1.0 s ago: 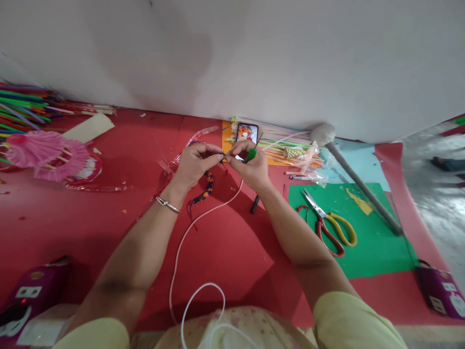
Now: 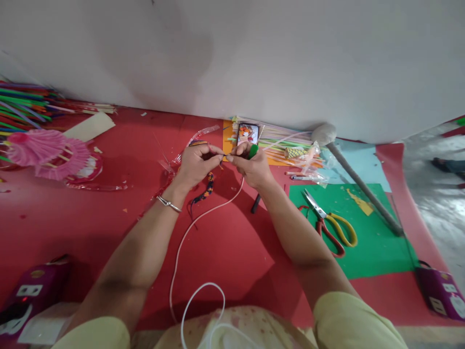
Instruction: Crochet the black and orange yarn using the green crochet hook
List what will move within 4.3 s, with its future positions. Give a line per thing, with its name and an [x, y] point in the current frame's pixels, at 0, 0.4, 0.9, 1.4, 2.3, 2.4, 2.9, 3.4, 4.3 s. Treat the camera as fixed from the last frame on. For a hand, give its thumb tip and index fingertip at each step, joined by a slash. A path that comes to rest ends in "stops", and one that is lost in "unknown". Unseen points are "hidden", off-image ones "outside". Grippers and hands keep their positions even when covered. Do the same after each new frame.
green crochet hook: [251, 152] [252, 151] [245, 147] stops
left hand: [222, 156]/[223, 154] [220, 152]/[216, 151] [219, 151]/[214, 148] [219, 150]/[214, 148] [219, 147]/[215, 148] [219, 148]/[216, 148] [221, 153]/[218, 149] [218, 148]/[214, 145] [220, 149]/[214, 146]
right hand: [228, 154]/[240, 154] [273, 130]/[248, 145] [268, 130]/[243, 142] [265, 130]/[242, 142] [258, 131]/[240, 144] [255, 132]/[240, 143] stops

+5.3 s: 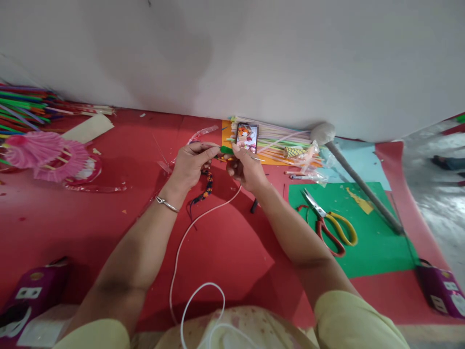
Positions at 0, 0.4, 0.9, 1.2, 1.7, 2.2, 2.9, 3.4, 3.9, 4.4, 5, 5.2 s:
green crochet hook: [227, 151] [226, 155] [234, 156] [235, 154] [233, 154] [234, 157] [227, 157] [225, 157] [238, 145] [238, 155] [234, 171] [234, 170]
left hand: [219, 150]/[216, 149] [220, 150]/[217, 152] [218, 148]/[215, 148] [220, 148]/[215, 149] [220, 148]/[216, 149] [221, 152]/[219, 152] [205, 137]/[206, 150] [199, 129]/[202, 130] [187, 129]/[192, 144] [237, 159]/[233, 148] [233, 172]/[224, 166] [233, 172]/[225, 167]
right hand: [233, 141]/[228, 155] [229, 146]/[225, 157] [221, 167]/[226, 164] [227, 166]/[230, 161] [251, 150]/[246, 145] [233, 157]/[233, 154] [231, 152]/[223, 169] [231, 155]/[224, 169] [240, 152]/[233, 160] [242, 159]/[233, 169] [241, 171]/[234, 187] [242, 172]/[235, 187]

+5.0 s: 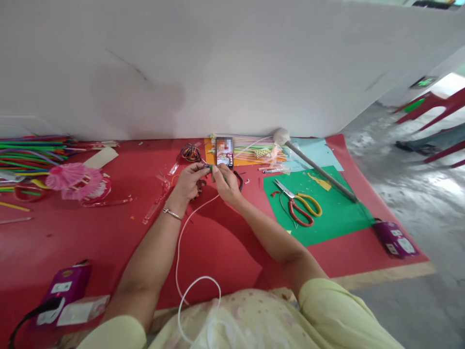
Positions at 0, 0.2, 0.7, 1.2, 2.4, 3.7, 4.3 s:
green crochet hook: [211, 169] [212, 168] [211, 169] [216, 167] [229, 173] [229, 173] [226, 177]
black and orange crocheted strip: [200, 185] [200, 185] [199, 186] [198, 187] [200, 183] [180, 186] [207, 182]
left hand: [211, 170]/[206, 169] [211, 170]/[207, 169] [211, 174]/[206, 170] [211, 171]/[209, 170] [206, 166]/[209, 171] [214, 167]/[214, 172] [214, 169]/[214, 175]
right hand: [215, 167]/[215, 182] [216, 168]/[215, 182] [217, 168]/[214, 182] [221, 164]/[215, 177] [215, 170]/[217, 169] [215, 169]/[217, 170] [214, 173]/[212, 173]

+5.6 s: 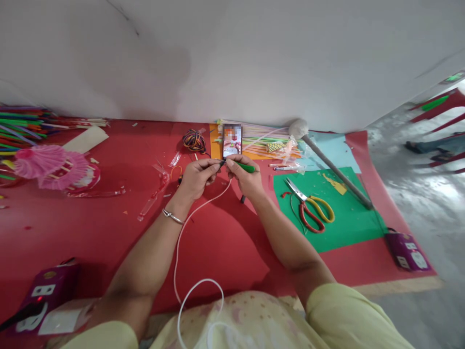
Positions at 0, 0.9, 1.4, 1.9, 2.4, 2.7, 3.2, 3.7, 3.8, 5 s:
left hand: [221, 166]/[221, 165] [221, 165]/[219, 167] [220, 165]/[219, 167] [219, 165]/[217, 166] [218, 165]/[216, 166] [218, 165]/[216, 166] [218, 164]/[216, 167] [219, 164]/[216, 167] [219, 164]/[216, 167] [214, 163]/[211, 165]
right hand: [227, 162]/[227, 162] [232, 161]/[230, 163] [229, 163]/[228, 165] [224, 171]/[224, 164] [221, 172]/[221, 166] [229, 162]/[224, 162] [227, 163]/[224, 163] [226, 163]/[224, 164] [226, 163]/[224, 164] [330, 123]/[342, 114]

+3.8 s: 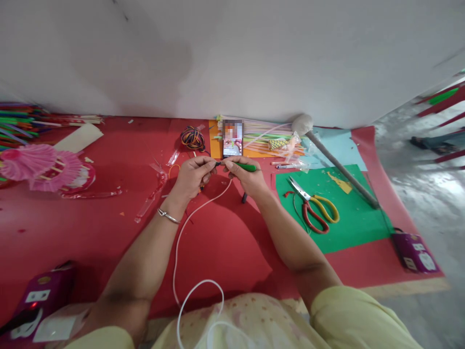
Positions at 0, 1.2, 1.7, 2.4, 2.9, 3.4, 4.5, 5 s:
green crochet hook: [246, 167] [239, 169] [247, 180] [258, 198] [264, 219] [255, 211] [237, 163] [239, 165]
black and orange crocheted strip: [217, 166] [211, 167] [184, 176] [187, 175] [187, 177] [187, 176] [210, 164] [210, 166]
left hand: [218, 163]/[216, 166] [213, 163]/[210, 164] [228, 173]/[223, 179] [235, 183]/[231, 185] [239, 193]/[238, 193] [235, 190]/[234, 190] [212, 160]/[209, 162] [213, 160]/[210, 162]
right hand: [226, 162]/[224, 163] [339, 119]/[354, 108] unknown

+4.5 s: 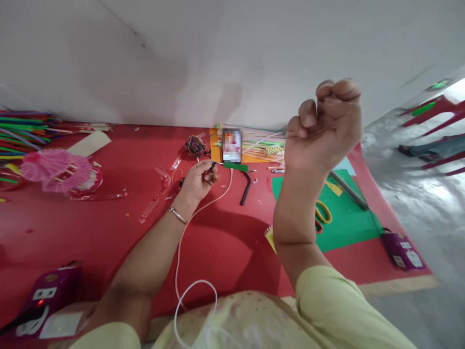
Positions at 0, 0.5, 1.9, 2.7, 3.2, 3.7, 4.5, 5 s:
green crochet hook: [236, 167] [238, 169] [237, 170] [238, 159] stops
black and orange crocheted strip: [211, 168] [212, 169] [214, 169] [208, 170] [206, 178] [205, 184] stops
right hand: [327, 96]/[335, 90] [286, 131]/[283, 129] [244, 152]/[235, 147] [224, 154]/[220, 162] [228, 146]/[224, 158] [230, 152]/[226, 158] stops

